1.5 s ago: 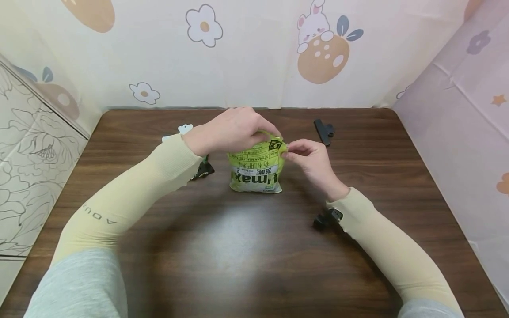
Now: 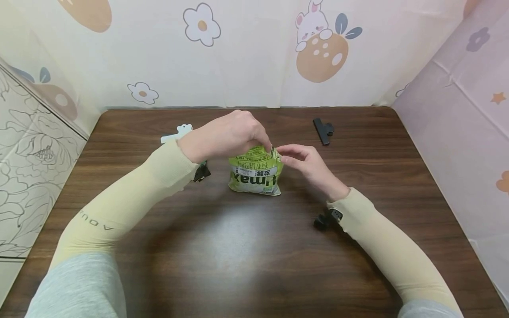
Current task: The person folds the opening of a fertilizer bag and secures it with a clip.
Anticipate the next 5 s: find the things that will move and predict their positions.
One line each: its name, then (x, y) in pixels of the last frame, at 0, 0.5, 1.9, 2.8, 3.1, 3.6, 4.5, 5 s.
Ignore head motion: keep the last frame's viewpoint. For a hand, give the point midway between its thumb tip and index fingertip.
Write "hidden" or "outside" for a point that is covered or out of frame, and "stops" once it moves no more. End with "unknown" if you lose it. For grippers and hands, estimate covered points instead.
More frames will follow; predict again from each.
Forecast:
right hand: (286, 154) (283, 155) (282, 150) (283, 151) (284, 150) (286, 151) (293, 148) (331, 121)

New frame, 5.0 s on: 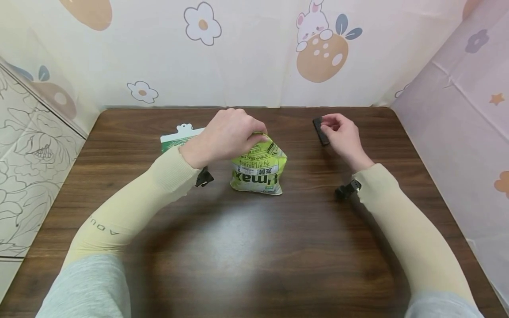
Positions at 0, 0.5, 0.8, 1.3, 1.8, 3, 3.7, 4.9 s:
black bag clip: (322, 131) (322, 131) (322, 133) (322, 134) (313, 136) (289, 144) (277, 144) (274, 143)
right hand: (331, 121) (337, 125) (337, 127) (335, 128) (326, 133) (307, 144) (295, 141) (289, 142)

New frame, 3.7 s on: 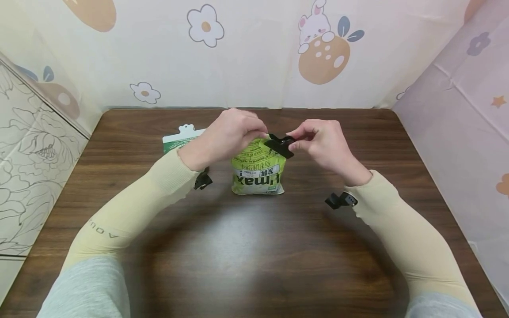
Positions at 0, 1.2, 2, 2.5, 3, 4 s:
lime-green fertilizer bag: (258, 166) (259, 165) (259, 165) (258, 164) (257, 160) (264, 151)
black bag clip: (279, 145) (276, 144) (275, 144) (275, 144) (275, 140) (276, 130)
left hand: (275, 137) (274, 132) (274, 133) (268, 138) (252, 127) (254, 133)
right hand: (297, 142) (291, 143) (290, 141) (288, 155) (287, 152) (293, 139)

